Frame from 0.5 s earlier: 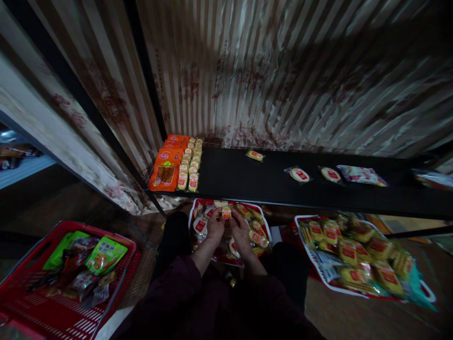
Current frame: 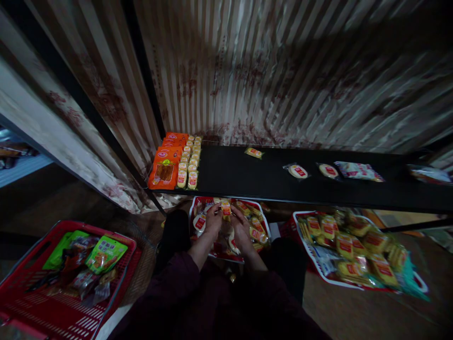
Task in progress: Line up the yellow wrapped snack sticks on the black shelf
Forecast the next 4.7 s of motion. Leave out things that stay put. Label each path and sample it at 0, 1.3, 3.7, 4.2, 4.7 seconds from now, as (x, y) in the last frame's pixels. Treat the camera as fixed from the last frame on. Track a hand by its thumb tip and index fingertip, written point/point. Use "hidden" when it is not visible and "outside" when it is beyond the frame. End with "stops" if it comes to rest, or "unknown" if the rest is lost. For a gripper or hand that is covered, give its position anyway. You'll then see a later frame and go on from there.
left hand: (223, 212)/(222, 203) (226, 214)/(224, 208) (219, 213)/(216, 212) (222, 216)/(219, 212) (225, 215)/(221, 212)
right hand: (231, 214)/(230, 206) (233, 213)/(231, 207) (223, 216)/(223, 211) (227, 217)/(224, 211) (228, 217)/(227, 210)

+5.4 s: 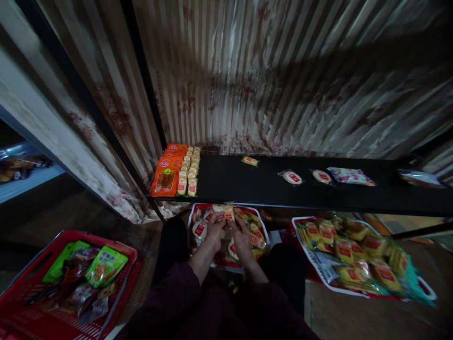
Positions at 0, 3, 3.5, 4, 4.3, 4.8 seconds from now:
yellow wrapped snack stick pack with red label: (229, 213) hidden (206, 152) stops

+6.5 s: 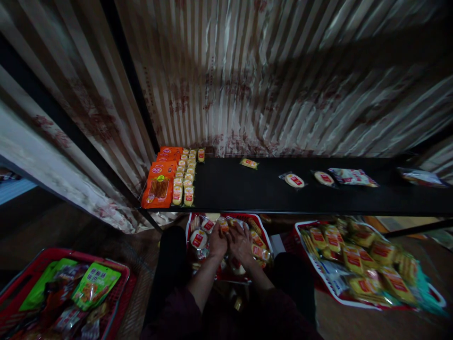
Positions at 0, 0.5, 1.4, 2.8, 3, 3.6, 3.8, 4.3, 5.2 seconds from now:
yellow wrapped snack stick pack with red label: (224, 228) (221, 225) (220, 221) (218, 218) (218, 217) (219, 219) stops
left hand: (224, 236)/(223, 223) (221, 234)/(219, 225) (222, 230)/(218, 221) (217, 229)/(218, 226) (218, 228)/(219, 226) (220, 227)/(218, 222) (220, 226)/(219, 222) (222, 228)/(220, 221) (224, 230)/(221, 224)
right hand: (228, 233)/(228, 228) (226, 233)/(223, 226) (227, 229)/(222, 221) (225, 231)/(221, 223) (224, 231)/(220, 222) (228, 229)/(225, 222) stops

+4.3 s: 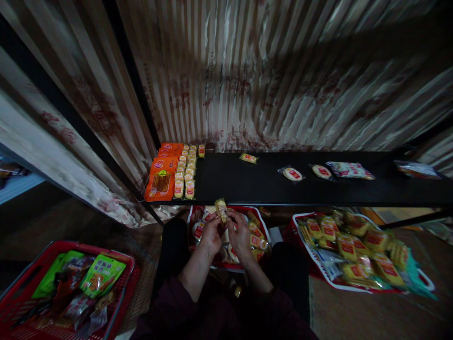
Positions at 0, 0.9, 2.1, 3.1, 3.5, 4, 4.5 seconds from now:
yellow wrapped snack stick pack with red label: (222, 210) (222, 209) (221, 202) (214, 181) (212, 173) (208, 163) (206, 155)
left hand: (223, 219)/(220, 212) (224, 220)/(221, 215) (220, 213)/(217, 207) (210, 193)/(212, 186) (209, 185)/(210, 179) (207, 174)/(208, 169) (207, 164)/(207, 161)
right hand: (230, 220)/(226, 214) (227, 216)/(226, 212) (226, 209)/(226, 204) (217, 188)/(217, 184) (216, 181)/(215, 177) (212, 170)/(211, 167) unknown

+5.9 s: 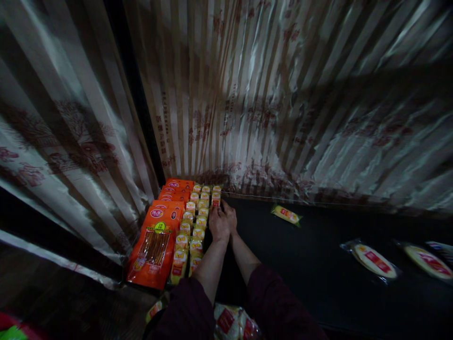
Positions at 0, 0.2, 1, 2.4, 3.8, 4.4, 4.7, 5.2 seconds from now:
yellow wrapped snack stick pack with red label: hidden hidden hidden (252, 327) outside outside outside outside
left hand: (225, 209)/(224, 202) (220, 209)/(220, 204) (244, 270)/(247, 261) unknown
right hand: (219, 210)/(216, 204) (221, 210)/(220, 202) (245, 265)/(236, 252) outside/(269, 330) outside outside outside outside

